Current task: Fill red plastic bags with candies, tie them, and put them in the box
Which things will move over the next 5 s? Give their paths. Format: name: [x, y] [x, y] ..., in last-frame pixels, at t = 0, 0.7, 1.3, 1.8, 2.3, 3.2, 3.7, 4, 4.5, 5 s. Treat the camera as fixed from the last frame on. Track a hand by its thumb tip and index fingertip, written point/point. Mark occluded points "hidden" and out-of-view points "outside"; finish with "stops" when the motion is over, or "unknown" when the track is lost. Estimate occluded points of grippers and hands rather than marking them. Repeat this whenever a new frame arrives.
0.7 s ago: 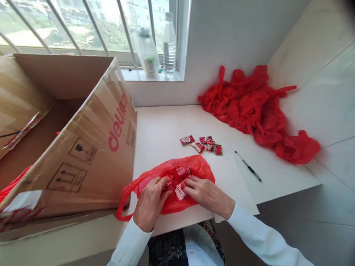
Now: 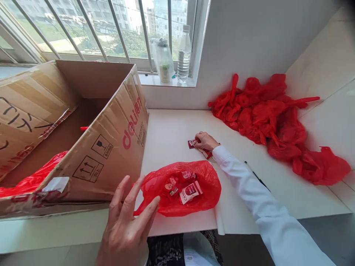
red plastic bag with candies: [180, 188] [177, 188] [182, 191] [182, 190] [185, 189] [188, 192] [196, 196] [196, 194] [191, 200] [185, 203]
red candy packet: [193, 143] [187, 175] [187, 178] [187, 178] [187, 178] [187, 182] hidden hidden hidden hidden
left hand: [149, 212]/[161, 202] [150, 205]/[154, 191] [155, 209]/[149, 181] [160, 216]/[153, 183] unknown
right hand: [193, 142]/[195, 140] [187, 179]/[182, 174] [201, 193]/[206, 196] [193, 185]/[200, 187] [196, 192]/[196, 194] [246, 182]/[245, 182] [250, 150]/[251, 148] [233, 177]/[230, 177] [213, 177]/[211, 175] [190, 165]/[183, 165]

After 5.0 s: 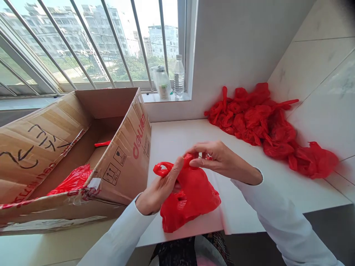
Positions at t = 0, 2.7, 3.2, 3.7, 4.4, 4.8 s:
red plastic bag with candies: [190, 197] [96, 161] [100, 156] stops
red plastic bag with candies: hidden hidden [216, 133] [213, 131] [185, 181] [190, 178]
right hand: [189, 161]/[184, 162] [51, 147]/[66, 143] [204, 123]/[213, 117] [213, 119]/[214, 118] [191, 181]/[189, 173] [212, 171]/[210, 173]

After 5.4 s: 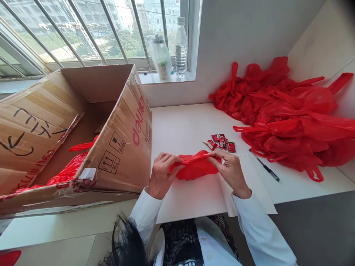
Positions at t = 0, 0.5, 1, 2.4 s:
red plastic bag with candies: [195, 166] [194, 168] [184, 180] [191, 171]
left hand: [183, 164]/[183, 166] [182, 180]/[182, 177] [174, 197]/[182, 198] [174, 175]/[175, 162]
right hand: [208, 158]/[205, 158] [216, 162]/[218, 152] unknown

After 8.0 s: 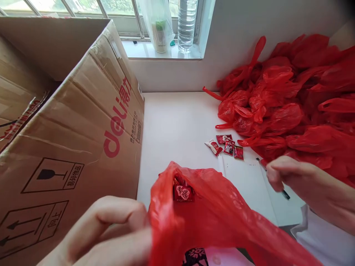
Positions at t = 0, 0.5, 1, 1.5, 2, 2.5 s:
red plastic bag with candies: hidden [215, 209] [200, 204] [193, 197] [179, 210] [179, 216]

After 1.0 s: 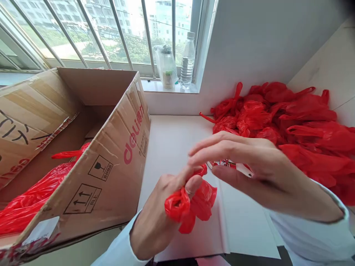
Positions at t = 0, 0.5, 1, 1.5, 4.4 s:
red plastic bag with candies: [197, 201] [191, 194] [177, 210] [174, 214] [79, 145]
left hand: [203, 182]/[208, 189] [201, 186]/[191, 187] [168, 187]/[179, 186] [161, 197]/[168, 194] unknown
right hand: [213, 184]/[186, 176] [214, 228]/[207, 234] [179, 185]/[170, 182] [174, 222]/[179, 218] [216, 127]/[219, 123]

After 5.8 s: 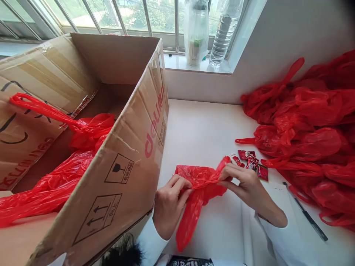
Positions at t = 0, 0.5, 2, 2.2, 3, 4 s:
red plastic bag with candies: [199, 185] [204, 178] [211, 201] [217, 199] [218, 202] [217, 195]
left hand: [186, 187]/[189, 192] [202, 196]/[215, 190] [170, 206]/[188, 220] [167, 206]/[189, 178] [186, 207]/[203, 172] [183, 199]/[197, 162]
right hand: [221, 180]/[224, 185] [229, 193]/[220, 182] [240, 182]/[224, 177] [262, 185]/[233, 174] [213, 184]/[205, 185] [222, 201]/[212, 191]

